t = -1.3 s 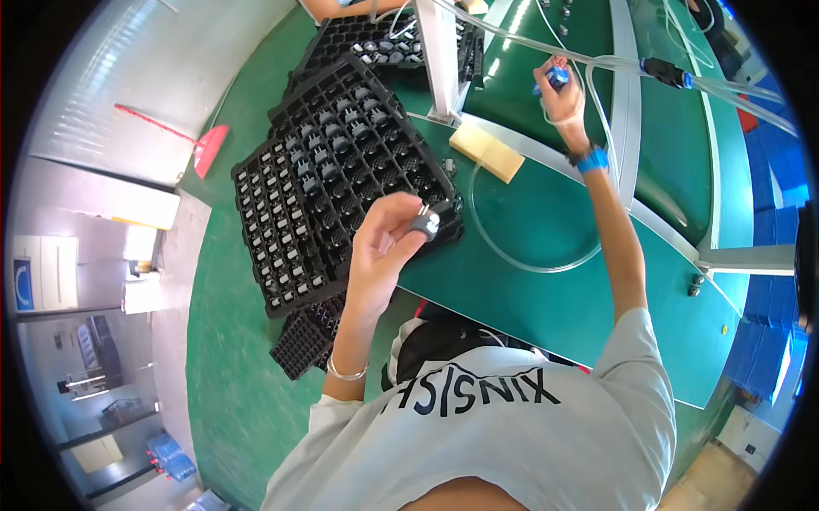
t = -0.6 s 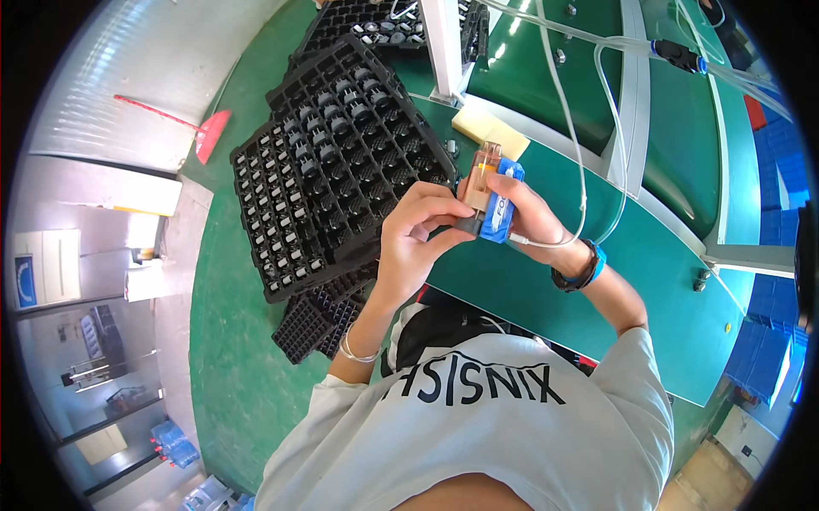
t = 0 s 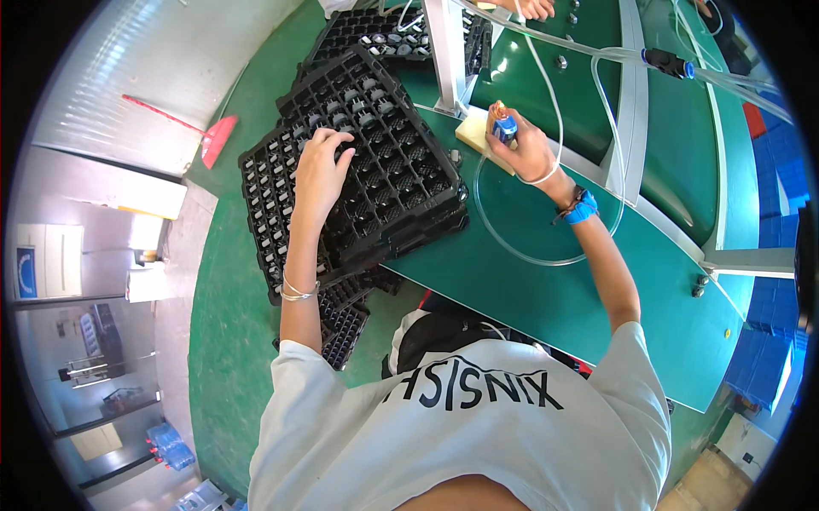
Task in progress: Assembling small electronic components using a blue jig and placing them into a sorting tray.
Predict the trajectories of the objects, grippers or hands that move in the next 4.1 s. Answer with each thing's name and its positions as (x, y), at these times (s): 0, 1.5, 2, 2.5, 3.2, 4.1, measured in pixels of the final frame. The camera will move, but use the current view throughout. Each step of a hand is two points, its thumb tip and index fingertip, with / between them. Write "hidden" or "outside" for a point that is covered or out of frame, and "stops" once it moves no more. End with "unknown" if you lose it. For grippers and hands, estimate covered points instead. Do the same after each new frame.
blue jig with clear indicator head: (503, 124) (568, 66) (491, 155) (495, 188) (508, 127) (566, 68)
small gray two-pin plug: hidden (351, 149) (465, 198) (469, 218) hidden hidden
left hand: (350, 151)/(347, 136) (340, 149)/(347, 138) (462, 209)/(454, 184) (471, 232)/(459, 194) (336, 164)/(332, 152) (357, 190)/(361, 169)
right hand: (491, 140)/(499, 116) (557, 66)/(569, 51) (491, 131)/(460, 141) (489, 174)/(466, 174) (496, 142)/(504, 116) (552, 66)/(565, 59)

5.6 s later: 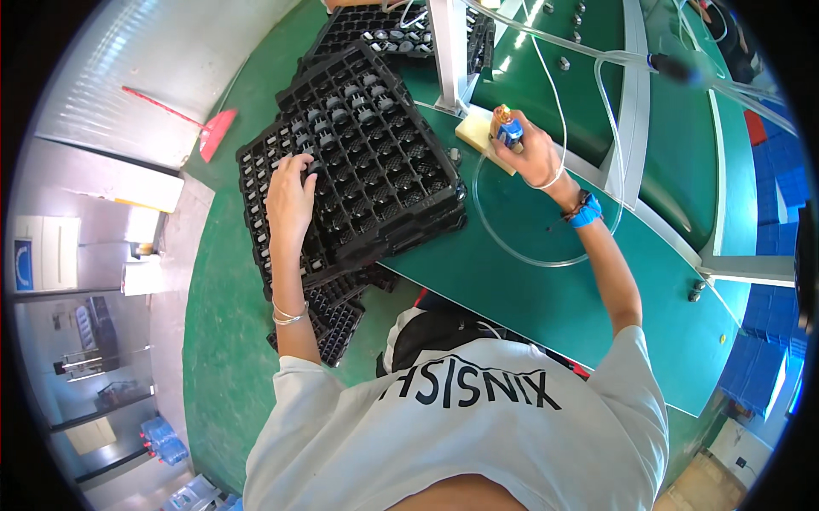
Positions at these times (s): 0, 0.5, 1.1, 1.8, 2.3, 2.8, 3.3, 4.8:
blue jig with clear indicator head: (508, 129) (507, 128) (560, 69) (492, 177) (466, 189) (507, 123) (501, 127) (549, 78)
small gray two-pin plug: (308, 170) (323, 163) (412, 232) (468, 212) (437, 219) hidden hidden hidden
left hand: (310, 175)/(307, 161) (314, 167)/(317, 153) (404, 240)/(405, 217) (462, 221)/(461, 196) (434, 224)/(427, 202) (437, 240)/(432, 216) (331, 158)/(323, 138) (426, 222)/(414, 194)
right hand: (498, 143)/(505, 119) (490, 145)/(505, 114) (547, 70)/(563, 55) (491, 162)/(463, 164) (454, 186)/(441, 185) (500, 137)/(504, 109) (486, 153)/(499, 109) (538, 75)/(536, 61)

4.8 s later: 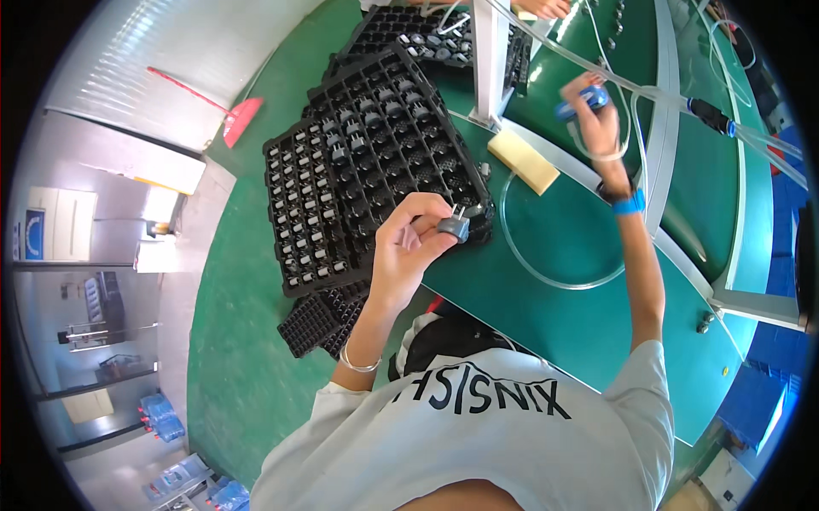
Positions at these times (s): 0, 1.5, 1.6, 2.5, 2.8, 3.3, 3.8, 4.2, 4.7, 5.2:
blue jig with clear indicator head: (582, 101) (540, 148) (540, 147) (535, 153) (535, 155) (529, 156) (523, 152) (526, 152) (539, 154) (565, 152)
left hand: (455, 239)/(446, 211) outside outside outside (519, 445)/outside (482, 257)/(502, 239) (431, 290)/(439, 265) (387, 209)/(390, 194) (345, 150)/(342, 134) (358, 151)/(355, 140)
right hand: (571, 97)/(571, 83) (520, 158)/(537, 137) (519, 158)/(537, 137) (515, 164)/(534, 139) (517, 165)/(537, 139) (516, 166)/(530, 143) (516, 162)/(525, 145) (517, 162)/(530, 146) (522, 160)/(537, 140) (554, 148)/(551, 143)

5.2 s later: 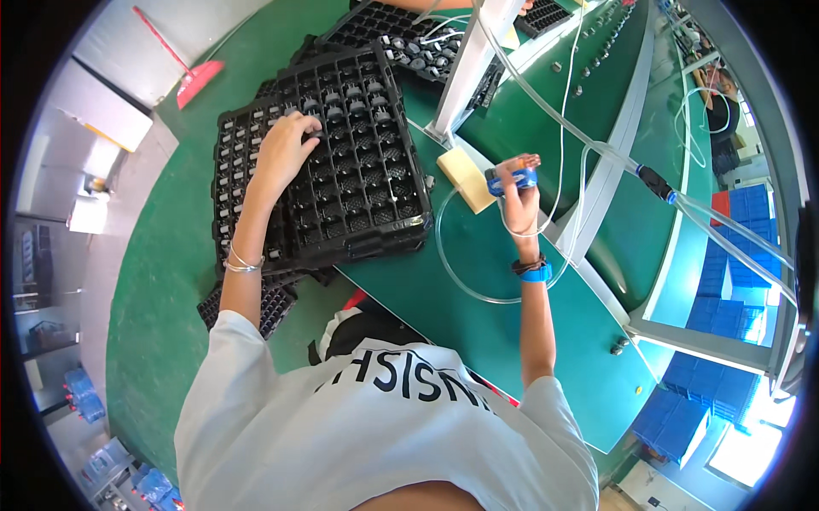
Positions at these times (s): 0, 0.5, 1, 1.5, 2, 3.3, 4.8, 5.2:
blue jig with clear indicator head: (512, 179) (492, 175) stops
small gray two-pin plug: (311, 133) (315, 135) (361, 202) (454, 292) (450, 295) hidden (459, 300) (459, 301)
left hand: (315, 140)/(315, 129) (312, 138)/(313, 125) (353, 202)/(360, 189) (448, 285)/(460, 289) (448, 292)/(457, 295) unknown
right hand: (502, 174)/(500, 168) (473, 179)/(488, 166) (462, 182)/(490, 157) stops

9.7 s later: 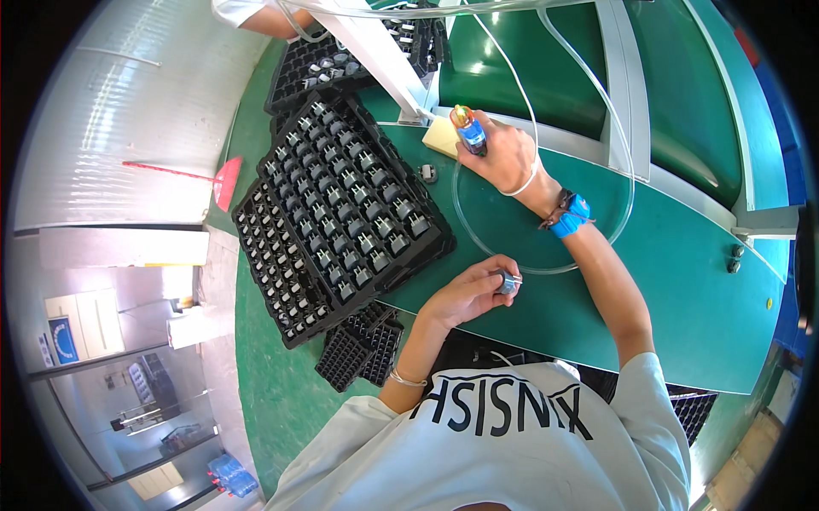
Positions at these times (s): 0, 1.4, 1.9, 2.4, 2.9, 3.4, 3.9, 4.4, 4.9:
blue jig with clear indicator head: (468, 130) (757, 136) (787, 197) (763, 165) (584, 131) (550, 27) (510, 83) (496, 157) (511, 132)
small gray two-pin plug: (508, 282) hidden hidden hidden (189, 184) (231, 126) (454, 90) (462, 199) (481, 158)
left hand: (500, 277)/(513, 273) (154, 290)/(127, 260) unknown

